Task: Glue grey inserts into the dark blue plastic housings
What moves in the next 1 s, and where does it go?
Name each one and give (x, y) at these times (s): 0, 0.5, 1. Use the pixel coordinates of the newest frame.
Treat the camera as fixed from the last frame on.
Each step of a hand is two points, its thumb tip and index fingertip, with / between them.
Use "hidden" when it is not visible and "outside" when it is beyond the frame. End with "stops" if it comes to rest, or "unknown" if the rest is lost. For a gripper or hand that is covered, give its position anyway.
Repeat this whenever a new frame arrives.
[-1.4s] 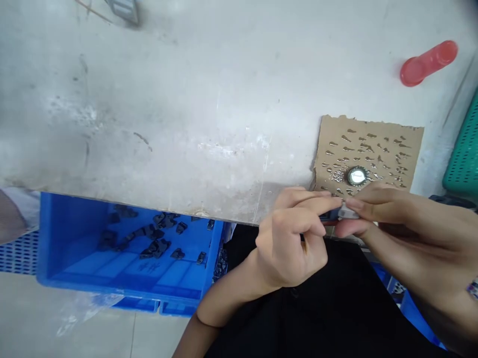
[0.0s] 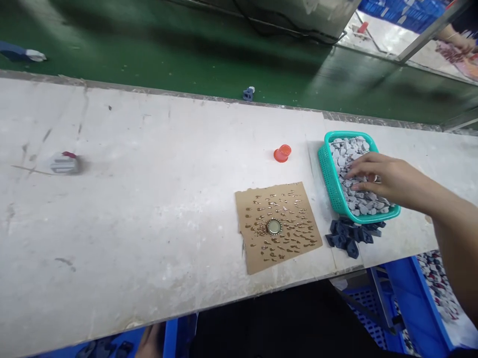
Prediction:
grey plastic insert: hidden (363, 180) (334, 204)

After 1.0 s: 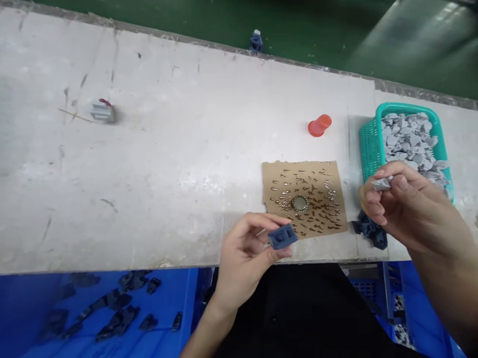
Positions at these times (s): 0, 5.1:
dark blue plastic housing: (282, 237) (227, 7)
grey plastic insert: (382, 183) (240, 13)
left hand: (294, 246)/(284, 233) (120, 296)/(109, 285)
right hand: (386, 181)/(372, 184) (381, 162)/(382, 161)

